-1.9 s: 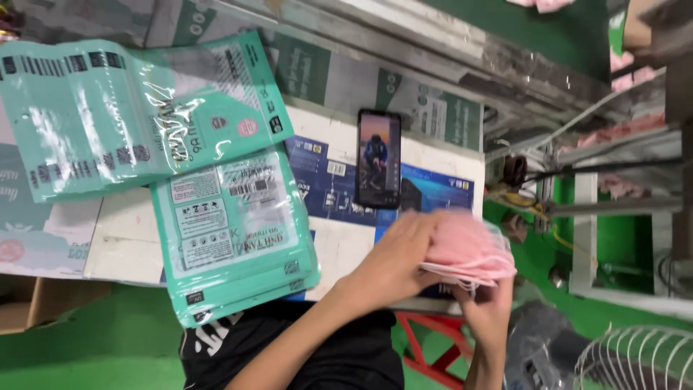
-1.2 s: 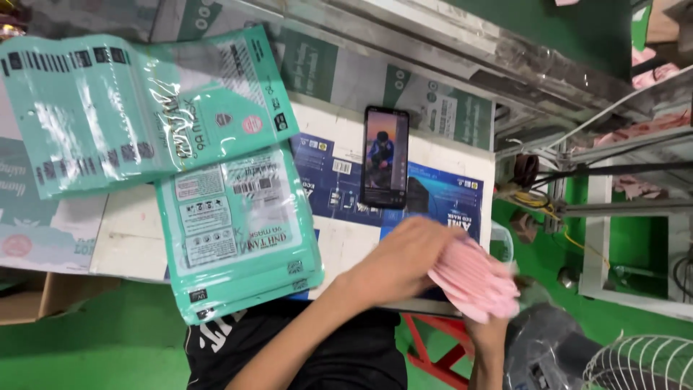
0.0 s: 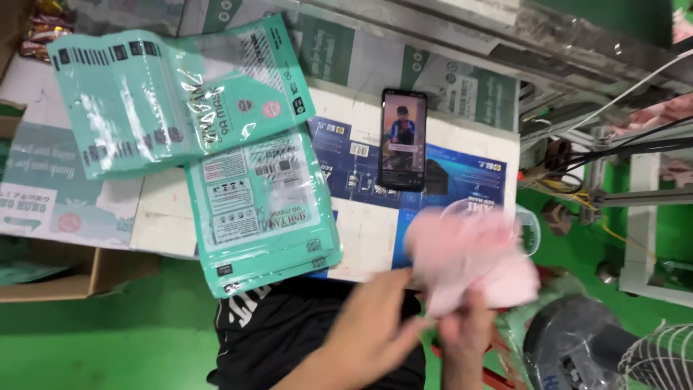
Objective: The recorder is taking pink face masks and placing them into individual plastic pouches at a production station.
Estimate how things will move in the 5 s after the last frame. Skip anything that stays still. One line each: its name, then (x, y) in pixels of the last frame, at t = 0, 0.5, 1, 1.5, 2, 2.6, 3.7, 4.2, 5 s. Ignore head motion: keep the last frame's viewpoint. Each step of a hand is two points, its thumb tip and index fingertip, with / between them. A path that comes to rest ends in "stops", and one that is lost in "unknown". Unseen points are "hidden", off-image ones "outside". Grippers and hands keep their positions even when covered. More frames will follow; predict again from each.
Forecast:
stack of pink face masks: (471, 263) (484, 271) (417, 363) (397, 331) (370, 312) (368, 312) (363, 344) (403, 298) (338, 313)
teal plastic mask pouch: (263, 208) (269, 213) (393, 232) (348, 219) (315, 215) (288, 213) (314, 273) (283, 268) (314, 267)
teal plastic mask pouch: hidden hidden hidden hidden hidden (347, 236) (288, 213) stops
teal plastic mask pouch: hidden hidden (278, 240) (262, 253) (313, 289) stops
left hand: (414, 319)/(415, 278) (263, 290)/(284, 252) (383, 311)/(406, 273) (363, 298)/(381, 260) (318, 283)/(341, 243) (305, 271)/(318, 234) (263, 304)/(298, 251) (322, 319)/(327, 283) (340, 337)/(357, 314)
right hand: (471, 291)/(479, 260) (490, 290)/(509, 258) (438, 346)/(417, 317) (414, 329)/(397, 290) (392, 312)/(375, 281) (395, 316)/(366, 279) (395, 353)/(365, 322) (409, 309)/(417, 278) (385, 333)/(396, 287)

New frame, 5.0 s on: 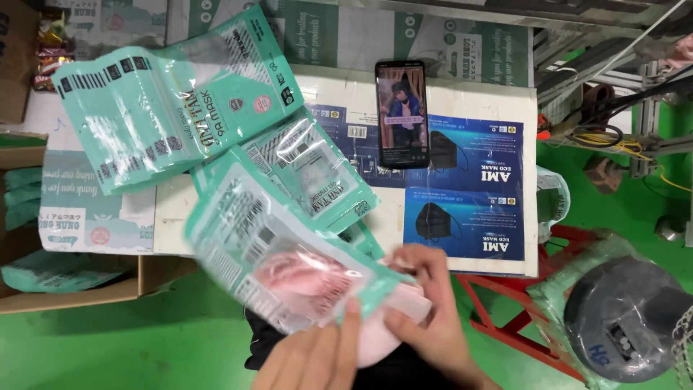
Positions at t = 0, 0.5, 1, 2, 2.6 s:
stack of pink face masks: (341, 298) (511, 275) (466, 291) (445, 291) (429, 285)
teal plastic mask pouch: (287, 255) (511, 275) (512, 319) (467, 302) (461, 298)
left hand: (332, 320)/(345, 297) (545, 360)/(551, 347) (550, 377)/(569, 347) (542, 347)/(515, 339) (526, 326)/(489, 328)
right hand: (388, 314)/(399, 268) (503, 358)/(497, 334) (641, 377)/(632, 341) (560, 350)/(590, 319) (568, 333)/(588, 302)

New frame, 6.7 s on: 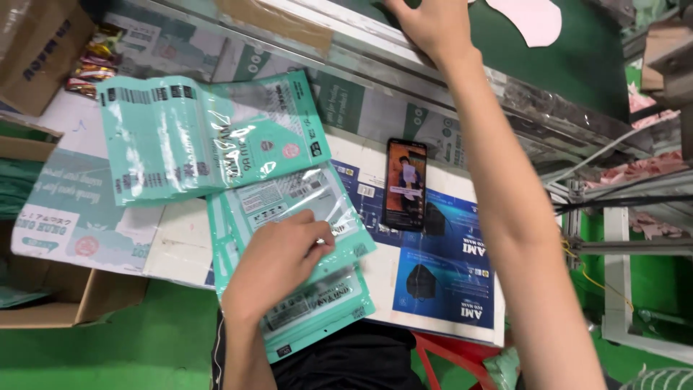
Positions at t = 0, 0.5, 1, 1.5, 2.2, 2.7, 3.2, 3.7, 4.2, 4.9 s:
stack of pink face masks: hidden hidden hidden (484, 267) (491, 300) (485, 302) (491, 287) (509, 295) (406, 345) outside
teal plastic mask pouch: (295, 217) (295, 217) (295, 217) (295, 217) (295, 217) (295, 217) (295, 217) (295, 217) (287, 226) (300, 287)
left hand: (325, 247)/(326, 246) (314, 233)/(316, 224) (325, 209)/(325, 182) (472, 289)/(476, 261) (481, 333)/(474, 267) (469, 335)/(482, 274) (466, 320)/(475, 255) (357, 320)/(369, 285) (289, 284)/(305, 250) (253, 372)/(290, 324)

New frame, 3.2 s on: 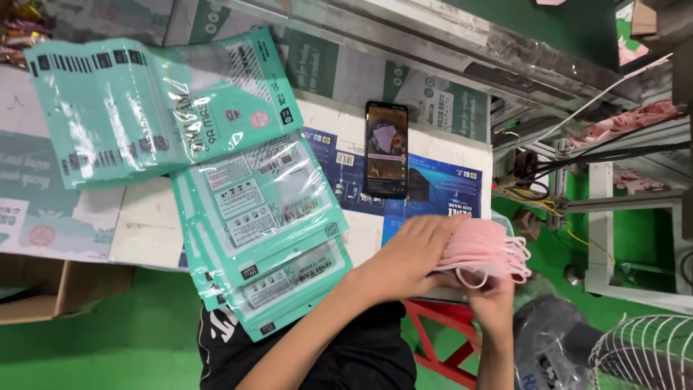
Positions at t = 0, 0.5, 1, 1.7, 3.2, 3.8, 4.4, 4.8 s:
stack of pink face masks: (482, 249) (500, 256) (398, 309) (381, 350) (497, 277) hidden hidden (411, 306)
teal plastic mask pouch: (263, 200) (263, 200) (270, 194) (281, 249) (497, 274) (461, 337) (444, 307) (429, 306)
left hand: (456, 280)/(463, 214) (346, 285)/(356, 249) (277, 254)/(290, 219) (241, 337)/(274, 287) (541, 360)/(538, 362) (551, 374)/(565, 354) (514, 340)/(527, 329) (518, 346)/(508, 340)
right hand: (464, 276)/(475, 250) (491, 279)/(514, 248) (429, 326)/(418, 298) (381, 358)/(378, 335) unknown

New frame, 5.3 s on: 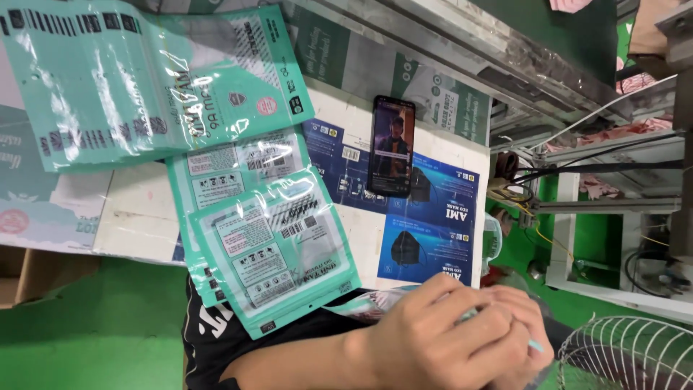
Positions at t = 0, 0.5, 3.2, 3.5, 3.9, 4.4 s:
stack of pink face masks: hidden hidden hidden (482, 208) (486, 237) (471, 260)
left hand: (510, 333)/(490, 337) (486, 349)/(509, 334) (482, 271)/(493, 238) (489, 269)/(464, 182) (486, 258)/(479, 221) (471, 288)/(473, 218)
right hand: (495, 323)/(498, 303) (485, 337)/(498, 322) unknown

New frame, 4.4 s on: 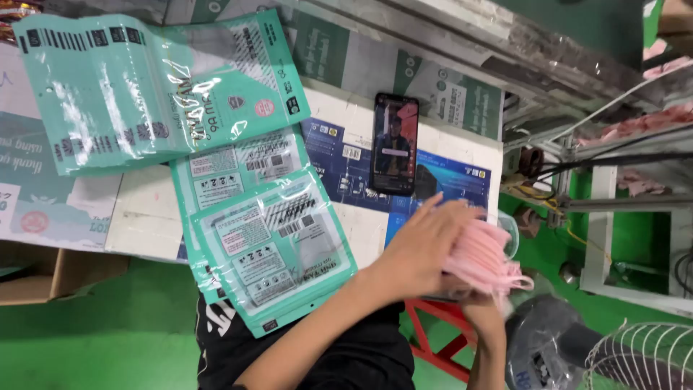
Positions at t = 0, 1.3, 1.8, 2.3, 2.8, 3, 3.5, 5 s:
stack of pink face masks: (482, 260) (487, 263) (469, 278) (360, 357) (381, 286) (356, 280) (303, 296) hidden
teal plastic mask pouch: (273, 247) (285, 249) (295, 232) (330, 256) (263, 252) (285, 256) (290, 281) (315, 354)
left hand: (476, 289)/(478, 215) (307, 320)/(322, 281) (294, 294)/(318, 261) (300, 304)/(335, 259) (315, 302)/(321, 271) (337, 298)/(346, 275) (344, 335)/(362, 316) (319, 366)/(320, 374)
right hand: (470, 275)/(486, 243) (486, 277)/(495, 257) (467, 299)/(469, 271) (381, 353)/(365, 326) (388, 292)/(394, 268) (371, 297)/(369, 266) (336, 317)/(332, 270) (364, 352)/(368, 348)

